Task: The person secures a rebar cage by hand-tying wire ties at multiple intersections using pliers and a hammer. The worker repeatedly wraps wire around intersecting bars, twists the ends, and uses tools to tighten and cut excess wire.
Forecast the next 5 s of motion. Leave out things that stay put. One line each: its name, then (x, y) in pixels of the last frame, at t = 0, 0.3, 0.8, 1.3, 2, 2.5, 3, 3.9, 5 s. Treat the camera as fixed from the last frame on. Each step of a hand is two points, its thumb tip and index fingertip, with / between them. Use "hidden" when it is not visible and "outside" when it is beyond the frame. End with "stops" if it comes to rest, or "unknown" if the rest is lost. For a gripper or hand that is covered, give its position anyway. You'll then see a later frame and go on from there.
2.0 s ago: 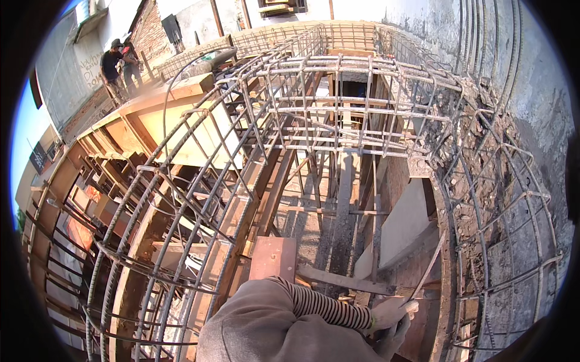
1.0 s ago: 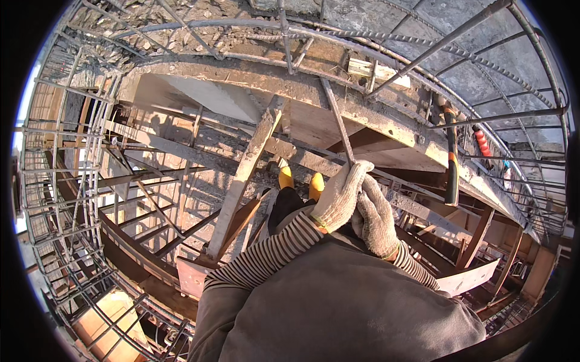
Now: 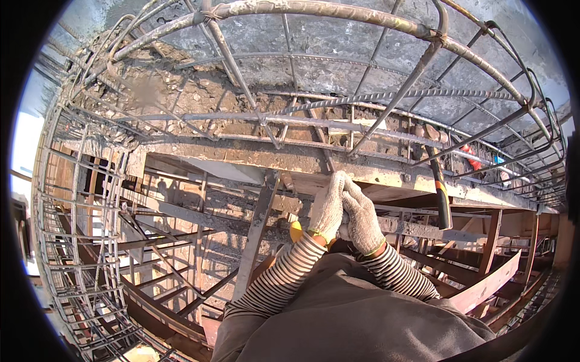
short steel rebar chisel: (326, 157) (318, 158) (312, 158) (308, 160) (312, 160) (305, 169) (310, 167) (304, 174) (316, 168)
left hand: (338, 179)/(347, 179) (331, 183)/(341, 188) (319, 185)/(331, 185) (315, 188)/(324, 187) (322, 187)/(330, 185) (315, 204)/(321, 202) (318, 182)/(324, 184) (307, 191)/(311, 195) (240, 133)/(242, 130)
right hand: (337, 202)/(338, 176) (337, 209)/(335, 186) (321, 214)/(321, 186) (324, 221)/(322, 188) (327, 215)/(326, 187) (314, 227)/(317, 197) (321, 202)/(322, 178) (336, 214)/(331, 201) (335, 210)/(334, 193)

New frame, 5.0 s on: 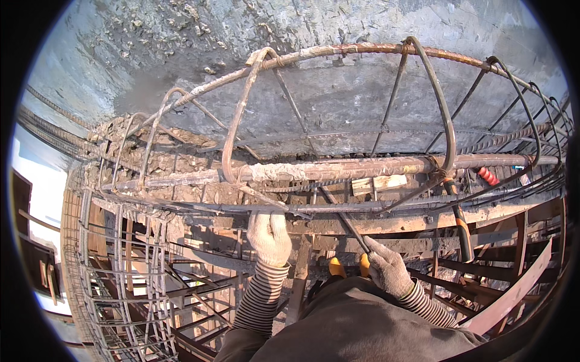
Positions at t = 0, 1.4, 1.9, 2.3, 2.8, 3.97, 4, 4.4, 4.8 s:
short steel rebar chisel: (348, 224) (348, 220) (337, 222) (343, 221) (338, 238) (341, 220) (343, 221) (346, 222) (339, 230)
left hand: (276, 210)/(277, 205) (294, 171)/(291, 159) (269, 169)/(268, 160) (284, 213)/(277, 202) (287, 233)/(271, 225) (291, 234)/(274, 223) (290, 234)/(274, 222) (288, 187)/(287, 176) (303, 166)/(301, 154)
right hand: (369, 259)/(367, 245) (369, 253)/(363, 238) (360, 245)/(352, 230) (368, 243)/(360, 229) (378, 262)/(368, 248) (357, 259)/(357, 247) (357, 262)/(357, 251) (361, 255)/(360, 239) (360, 261)/(357, 245)

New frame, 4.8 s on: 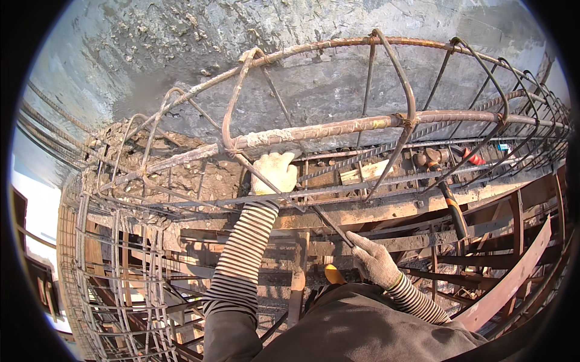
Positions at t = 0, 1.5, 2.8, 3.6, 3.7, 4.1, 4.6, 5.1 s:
short steel rebar chisel: (332, 224) (504, 143) (290, 130) (278, 90) (277, 95) (286, 91) (477, 172) (404, 251)
left hand: (291, 166)/(289, 155) (292, 163)/(289, 155) (287, 158)/(284, 151) (296, 146)/(288, 138) (299, 150)/(291, 142) (291, 146)/(288, 141) (286, 163)/(286, 157) (340, 257)/(343, 251)

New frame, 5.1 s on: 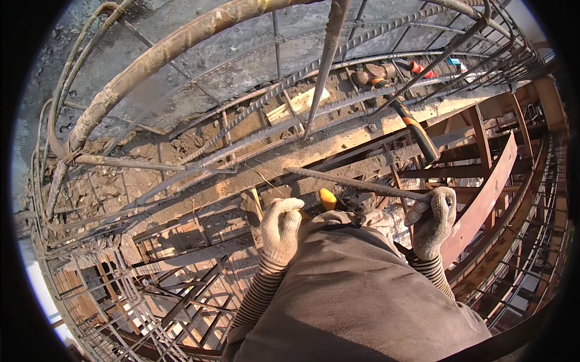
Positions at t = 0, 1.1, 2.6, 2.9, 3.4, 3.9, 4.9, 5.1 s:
short steel rebar chisel: (367, 186) (286, 162) (260, 180) (270, 184) (261, 170) (258, 191) (242, 184) (257, 193)
left hand: (295, 210)/(297, 202) (299, 179)/(302, 169) (310, 189)/(319, 186) (307, 188)/(316, 185) (308, 184)/(309, 183) (302, 195)/(303, 189) (291, 197)/(287, 189) (299, 202)/(298, 196)
right hand: (437, 195)/(434, 194) (304, 185)/(295, 165) (310, 194)/(299, 188) (316, 198)/(304, 193) (312, 194)/(300, 189) (309, 207)/(295, 194) (288, 209)/(276, 199) (301, 212)/(287, 201)

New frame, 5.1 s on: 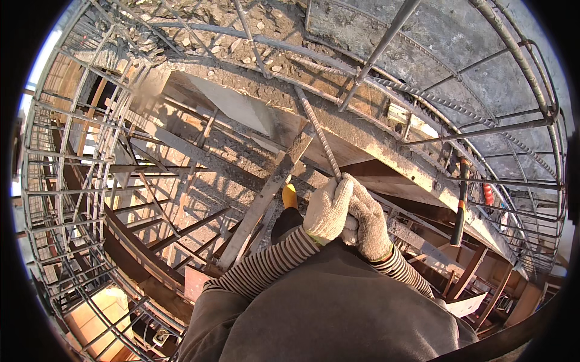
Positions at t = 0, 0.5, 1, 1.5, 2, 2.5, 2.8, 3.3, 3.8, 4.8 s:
short steel rebar chisel: (324, 143) (320, 126) (321, 138) (297, 137) (313, 110) (314, 137) (309, 139) (312, 104) (310, 142) (319, 117)
left hand: (345, 182)/(345, 177) (339, 159)/(342, 166) (346, 175)/(344, 169) (325, 169)/(333, 172) (327, 150)/(328, 147) (332, 166)/(333, 164) (334, 166)/(338, 169) (330, 144)/(333, 148) (329, 188)/(329, 189) (311, 163)/(320, 152)
right hand: (351, 189)/(343, 171) (354, 182)/(329, 172) (350, 184)/(338, 168) (339, 182)/(322, 166) (324, 188)/(323, 150) (340, 193)/(336, 162) (351, 181)/(334, 166) (331, 167)/(323, 147) (336, 215)/(325, 184) (309, 164)/(309, 150)

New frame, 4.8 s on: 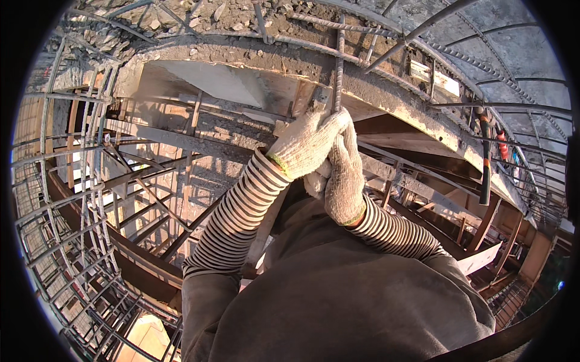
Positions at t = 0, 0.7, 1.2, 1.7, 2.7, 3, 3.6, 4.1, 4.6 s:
short steel rebar chisel: (338, 81) (360, 75) (358, 65) (352, 75) (371, 97) (377, 101) (376, 87) (386, 93) (409, 114)
hammer with black and orange handle: (487, 157) (487, 157) (487, 157) (487, 157) (487, 157) (487, 157) (487, 157) (480, 158) (461, 190)
left hand: (335, 135)/(342, 122) (364, 104)/(357, 117) (353, 109)/(355, 102) (349, 105)/(355, 106) (387, 133)/(379, 125) (383, 125)/(376, 131) (395, 156)/(409, 144) (401, 134)/(421, 131) (404, 130)/(428, 92)
right hand: (337, 138)/(332, 121) (354, 121)/(346, 107) (342, 120)/(349, 97) (347, 125)/(354, 99) (403, 141)/(397, 126) (417, 151)/(413, 138) (441, 203)/(453, 182) (472, 163)/(479, 165) (445, 184)/(442, 186)

